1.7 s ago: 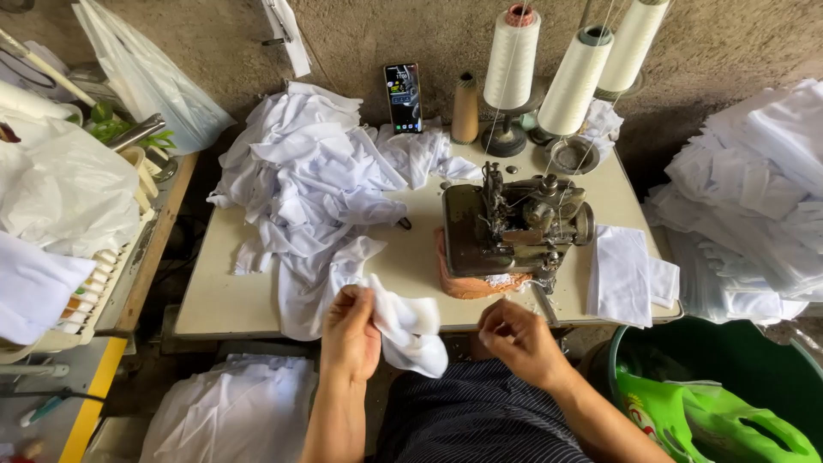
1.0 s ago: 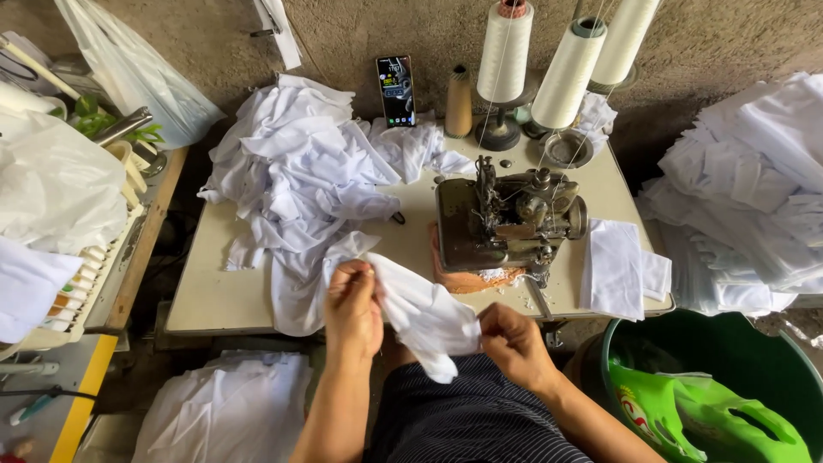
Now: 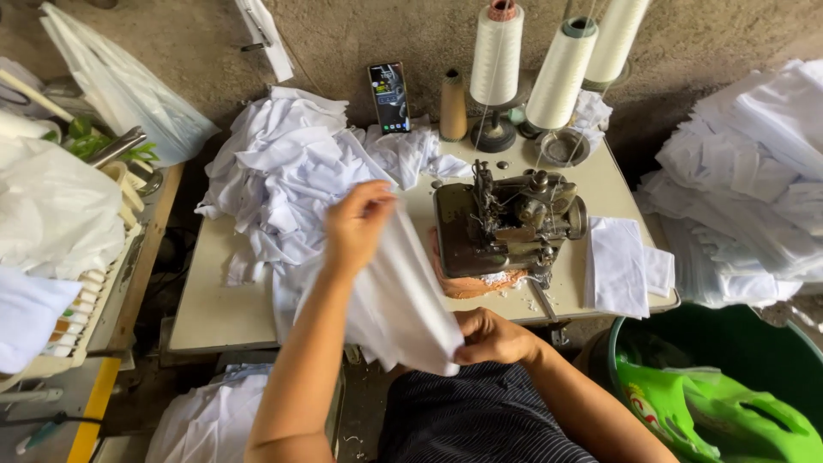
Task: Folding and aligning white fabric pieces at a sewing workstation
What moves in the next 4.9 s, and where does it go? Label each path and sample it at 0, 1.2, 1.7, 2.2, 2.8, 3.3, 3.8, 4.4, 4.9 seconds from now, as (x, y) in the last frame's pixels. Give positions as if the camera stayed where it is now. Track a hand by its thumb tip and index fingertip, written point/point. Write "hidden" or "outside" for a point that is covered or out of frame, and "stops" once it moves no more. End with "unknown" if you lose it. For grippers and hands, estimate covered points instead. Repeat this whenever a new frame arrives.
white fabric sleeve piece: (396, 293) (410, 298) (418, 300) stops
white fabric cuff strip: (617, 264) (617, 264) (617, 264) (625, 250) (635, 257) (710, 258) (587, 251) (494, 292) (459, 270)
left hand: (394, 199)/(392, 193) (510, 283)/(495, 249) (573, 309)/(576, 301) (604, 283)/(596, 275) (601, 287)/(605, 285) (641, 331)/(641, 323) (386, 417)/outside (513, 261)/(520, 273) (431, 232)/(428, 241)
right hand: (452, 363)/(449, 367) (503, 340)/(501, 332) (605, 296)/(608, 297) (613, 291)/(617, 289) (650, 268)/(649, 264) (725, 262)/(726, 242) (599, 254)/(608, 244) (513, 308)/(532, 211) (508, 300)/(506, 305)

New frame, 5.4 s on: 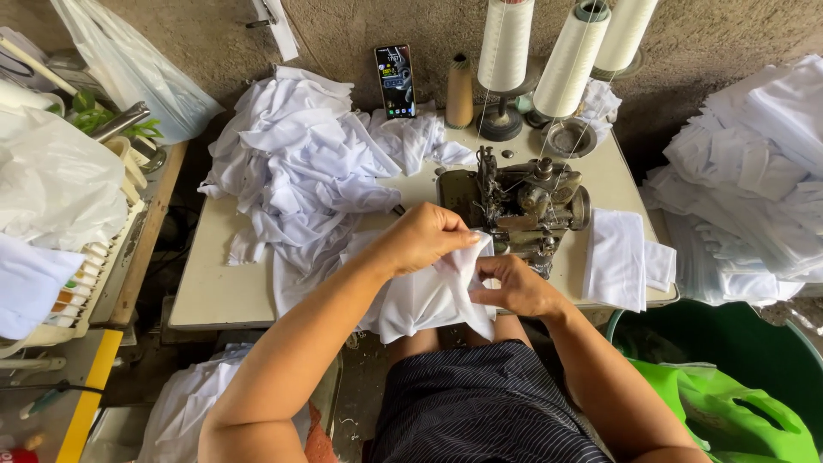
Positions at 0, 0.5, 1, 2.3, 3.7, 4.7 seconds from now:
white fabric sleeve piece: (411, 304) (411, 304) (411, 304) (411, 304) (404, 285) (402, 280)
white fabric cuff strip: (465, 277) (468, 267) (489, 289) (490, 291) (487, 314) (487, 284)
left hand: (475, 243)/(476, 251) (464, 223)/(464, 233) (465, 246)/(451, 245) (482, 231)/(478, 225) (511, 271)/(497, 235) (490, 278)/(496, 264)
right hand: (463, 302)/(457, 290) (480, 301)/(475, 296) (510, 349)/(503, 341) (507, 352)/(512, 362) (491, 355)/(488, 344) (517, 268)/(496, 253)

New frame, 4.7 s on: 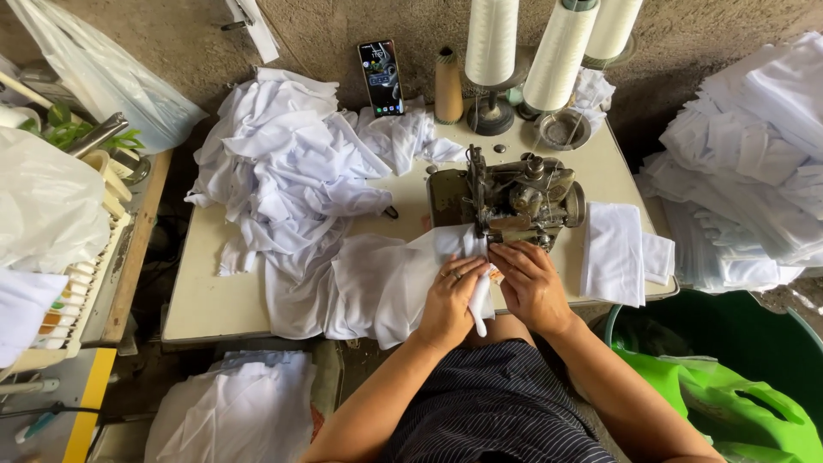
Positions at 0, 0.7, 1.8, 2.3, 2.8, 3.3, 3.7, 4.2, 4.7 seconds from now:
white fabric sleeve piece: (392, 286) (396, 275) (400, 269) (397, 264) (394, 261) (385, 264) (379, 271) (382, 275) (325, 273)
white fabric cuff strip: (480, 286) (478, 267) (468, 234) (458, 216) (452, 205) (444, 197) (441, 260) (446, 249) (350, 260)
left hand: (483, 279)/(488, 265) (478, 270)/(487, 256) (477, 272)/(487, 257) (480, 263)/(485, 254) (482, 253)/(481, 251) (469, 230)/(470, 223) (447, 237)/(445, 233) (437, 245)/(438, 239) (355, 313)/(316, 289)
right hand: (509, 268)/(488, 254) (508, 273)/(486, 265) (505, 266)/(488, 257) (500, 267)/(489, 262) (503, 261)/(489, 253) (496, 298)/(495, 283) (431, 321)/(444, 300) (439, 335)/(448, 330) (462, 312)/(462, 317)

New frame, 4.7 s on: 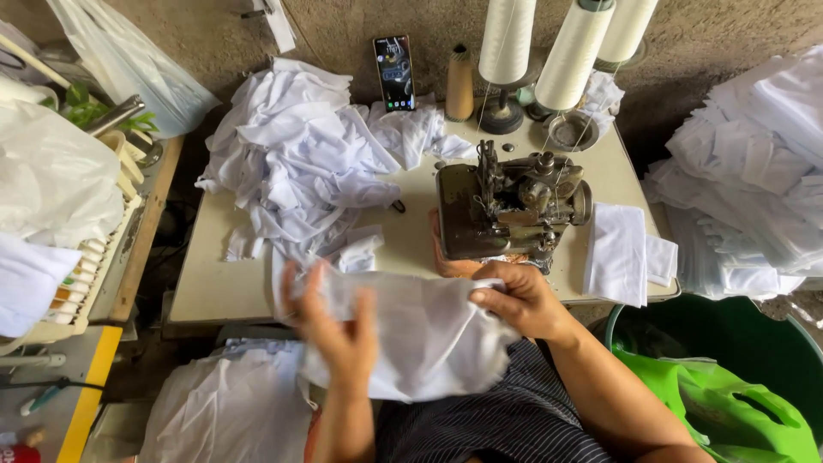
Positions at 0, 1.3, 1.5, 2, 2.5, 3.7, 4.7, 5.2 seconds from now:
white fabric sleeve piece: (418, 334) (443, 287) (407, 276) (414, 286) stops
white fabric cuff strip: (617, 253) (617, 253) (617, 253) (617, 253) (617, 253) (626, 251) (513, 306) (446, 275)
left hand: (369, 296)/(332, 271) (465, 241)/(461, 222) (468, 244)/(472, 240) (507, 270)/(500, 238) (556, 288)/(559, 283) (593, 286)/(595, 282) (526, 293)/(523, 288) (432, 237)/(428, 239)
right hand: (474, 300)/(473, 305) (482, 280)/(483, 286) (461, 287)/(469, 288) (483, 331)/(482, 323) (600, 289)/(604, 289) (635, 273)/(641, 271) (526, 277)/(514, 227) (498, 312)/(501, 304)

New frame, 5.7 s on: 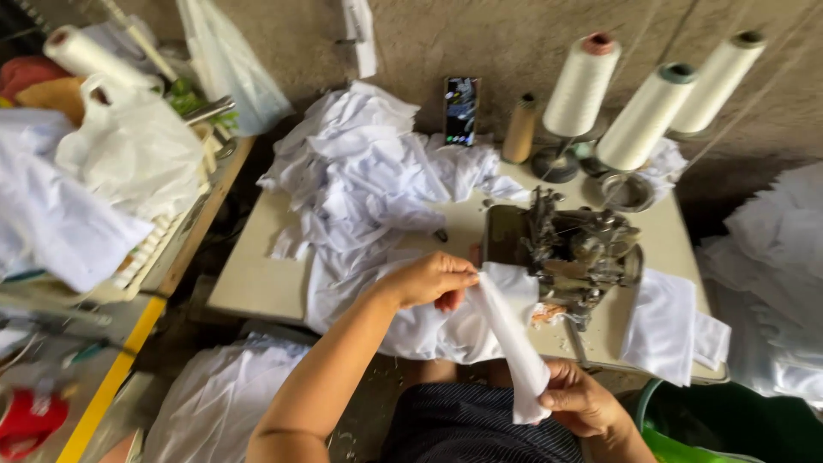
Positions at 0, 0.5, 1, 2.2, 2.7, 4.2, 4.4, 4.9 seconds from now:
white fabric sleeve piece: (437, 324) (437, 324) (437, 324) (437, 324) (436, 307) (449, 304) (447, 298) (453, 291)
white fabric cuff strip: (512, 341) (519, 313) (517, 311) (525, 342) (519, 361) (526, 314) (522, 293) (526, 278)
left hand: (477, 280)/(471, 296) (495, 270)/(498, 262) (485, 258)/(485, 247) (514, 277)/(510, 264) (545, 323)/(525, 281) (523, 314)/(534, 300) (523, 305)/(532, 294) (521, 306)/(535, 292)
right hand: (543, 403)/(518, 388) (529, 381)/(524, 379) (541, 377)/(552, 391) (529, 402)/(526, 397) (513, 400)/(516, 397) (549, 312)/(535, 297) stops

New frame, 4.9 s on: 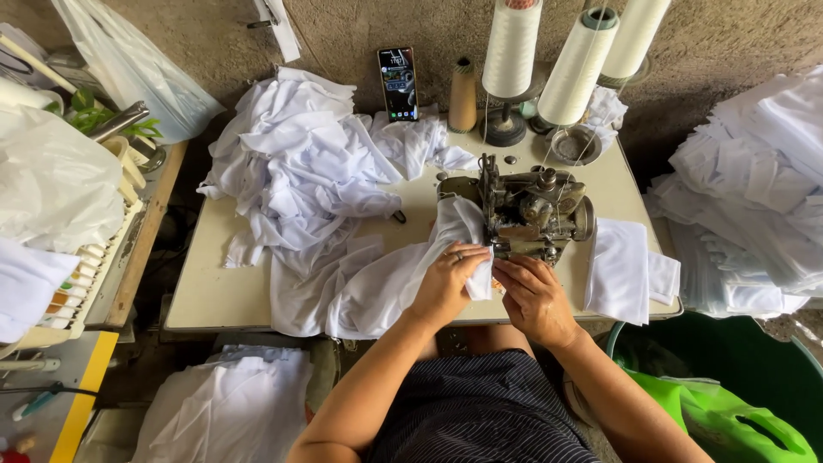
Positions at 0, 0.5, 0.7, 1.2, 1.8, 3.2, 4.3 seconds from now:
white fabric sleeve piece: (401, 278) (406, 270) (405, 269) (398, 272) (402, 269) (387, 278) (343, 273)
white fabric cuff strip: (476, 251) (471, 243) (470, 239) (467, 227) (462, 216) (454, 221) (361, 252)
left hand: (481, 276)/(491, 261) (480, 282)/(495, 270) (481, 281)/(493, 269) (489, 271)/(491, 260) (484, 260)/(487, 261) (454, 219)/(440, 188) (403, 309)/(422, 314)
right hand: (508, 283)/(491, 271) (505, 278)/(494, 273) (507, 279)/(495, 272) (507, 280)/(493, 273) (507, 277)/(491, 268) (493, 316)/(483, 307) (439, 355)/(423, 332)

